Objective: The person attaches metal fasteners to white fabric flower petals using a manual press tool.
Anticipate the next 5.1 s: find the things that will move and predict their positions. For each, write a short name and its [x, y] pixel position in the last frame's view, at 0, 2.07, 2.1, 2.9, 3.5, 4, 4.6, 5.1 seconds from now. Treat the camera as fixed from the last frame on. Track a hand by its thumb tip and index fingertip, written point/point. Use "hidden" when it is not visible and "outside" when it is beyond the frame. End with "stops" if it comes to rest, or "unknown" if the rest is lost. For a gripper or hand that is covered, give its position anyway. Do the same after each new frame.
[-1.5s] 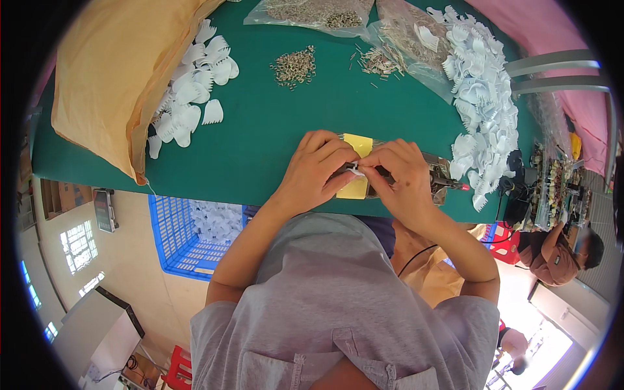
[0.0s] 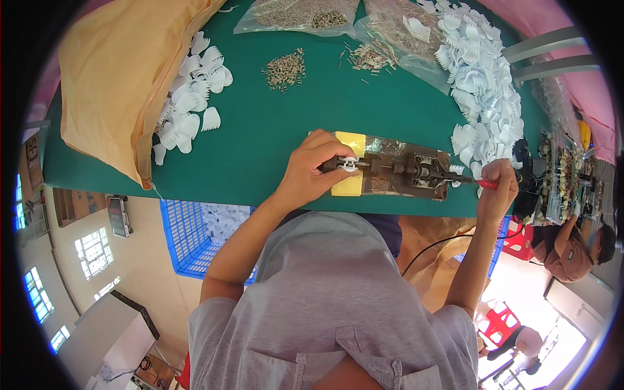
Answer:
red-handled press lever: [487, 183] hidden hidden [467, 181] stops
white toothed petal piece: [211, 119] [206, 127] [208, 127] [259, 159] [348, 177] [351, 168] [341, 168] [343, 167]
white toothed petal piece: hidden hidden hidden [463, 145] [457, 154] [352, 142] [343, 154] [346, 155]
left hand: [351, 174]/[348, 158] [201, 123]/[201, 110] [201, 123]/[201, 111] [255, 153]/[261, 142] [338, 181]/[353, 175] [335, 170]/[349, 158] [335, 173]/[342, 132] [342, 173]/[345, 135]
right hand: [506, 162]/[493, 178] [463, 161]/[466, 151] [459, 161]/[463, 150] [457, 150]/[461, 141] [460, 156]/[462, 149] [369, 140]/[363, 124] [353, 174]/[353, 167] [353, 172]/[355, 167]

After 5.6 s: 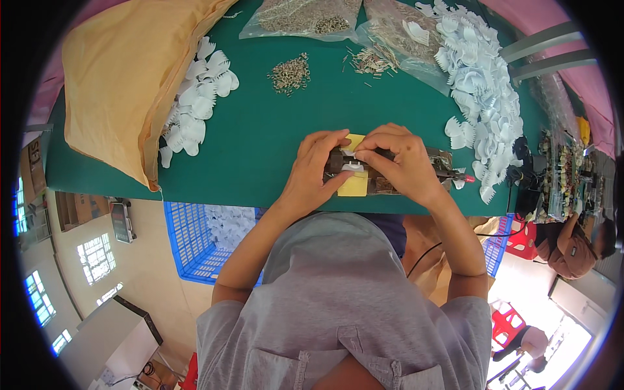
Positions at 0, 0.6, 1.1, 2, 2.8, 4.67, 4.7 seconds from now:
white toothed petal piece: [349, 154] [354, 157] stops
left hand: [347, 173]/[344, 131] [351, 173]/[356, 146] [351, 174]/[360, 155] [351, 172]/[360, 152] [355, 174]/[362, 155] [351, 173]/[352, 155] [352, 174]/[353, 155]
right hand: [361, 156]/[360, 151] [389, 117]/[386, 116] [367, 88]/[371, 86] [375, 164]/[377, 153] [312, 85]/[309, 78] [357, 175]/[356, 161] [357, 175]/[356, 161]

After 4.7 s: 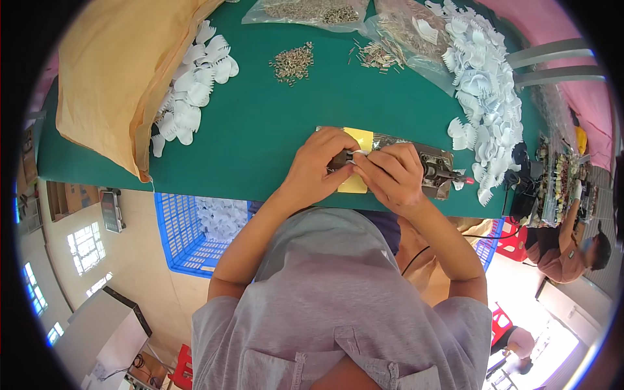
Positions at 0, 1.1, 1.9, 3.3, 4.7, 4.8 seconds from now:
red-handled press lever: [468, 180] [484, 182] [476, 182] [467, 180] stops
white toothed petal piece: hidden hidden hidden [334, 182] [353, 164] [349, 165]
white toothed petal piece: [458, 180] [458, 180] [458, 180] [466, 189] [355, 154] [354, 155]
left hand: [352, 170]/[354, 151] [351, 163]/[348, 152] [234, 210]/[222, 187] [326, 188]/[330, 177] [345, 169]/[345, 120] [341, 170]/[342, 120]
right hand: [357, 171]/[358, 157] [528, 170]/[515, 189] [512, 167]/[502, 176] [463, 198]/[466, 190] [363, 161]/[358, 149] [366, 165]/[367, 158]

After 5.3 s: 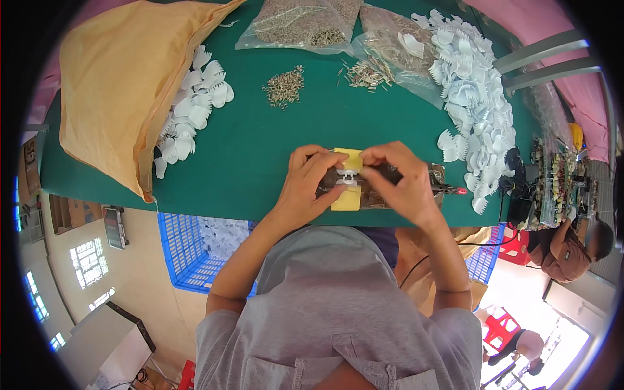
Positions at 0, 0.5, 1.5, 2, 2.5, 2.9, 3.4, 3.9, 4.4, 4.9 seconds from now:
right hand: [366, 172]/[367, 159] [372, 98]/[374, 92] [364, 180]/[364, 176] [364, 181]/[367, 176] [356, 187]/[361, 178] [358, 174]/[359, 171] [386, 92]/[388, 92] [333, 99]/[329, 92] [326, 106]/[328, 102] [345, 121]/[340, 114]

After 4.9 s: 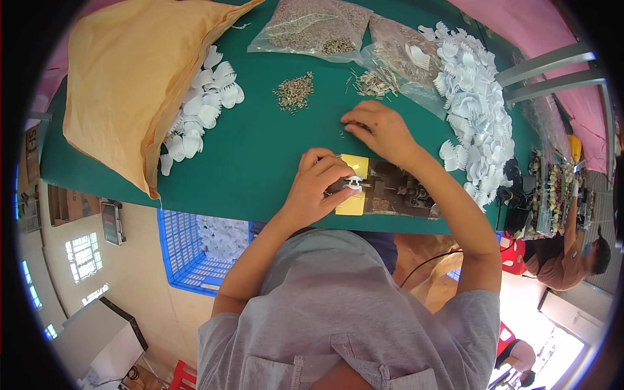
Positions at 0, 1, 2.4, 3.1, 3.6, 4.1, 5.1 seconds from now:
white toothed petal piece: hidden hidden hidden hidden [271, 112] [356, 193] [359, 201]
white toothed petal piece: [448, 150] [448, 150] [448, 150] [448, 150] [448, 150] [441, 149] [350, 178]
left hand: [352, 192]/[349, 176] [352, 194]/[350, 176] [349, 190]/[343, 178] [228, 124]/[226, 102] [262, 113]/[271, 100] [344, 199]/[354, 195] [348, 209]/[358, 200]
right hand: [352, 128]/[348, 121] [358, 186]/[360, 182] [467, 166]/[463, 195] [494, 177]/[488, 194] [451, 159]/[455, 145] [442, 151]/[443, 141] [358, 182]/[359, 179]

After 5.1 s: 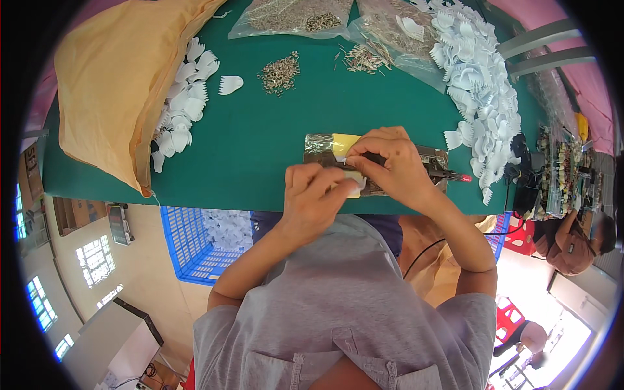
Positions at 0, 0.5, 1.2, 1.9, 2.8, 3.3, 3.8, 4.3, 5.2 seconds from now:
white toothed petal piece: [355, 182] [345, 169] [349, 169] [350, 167] [348, 167] [348, 170] [348, 168] [341, 168] [352, 167]
left hand: [344, 192]/[353, 182] [338, 169]/[348, 139] [344, 176]/[354, 157] [346, 174]/[351, 157] [351, 174]/[346, 158] [349, 176]/[343, 160] [350, 173]/[346, 158] [344, 173]/[341, 159] [352, 175]/[348, 159]
right hand: [352, 163]/[354, 159] [356, 167]/[355, 157] [367, 154]/[367, 149] [300, 87]/[297, 82] [362, 157]/[359, 154] [352, 165]/[353, 162] [351, 163]/[352, 145] [379, 72]/[383, 71] [369, 164]/[369, 159]

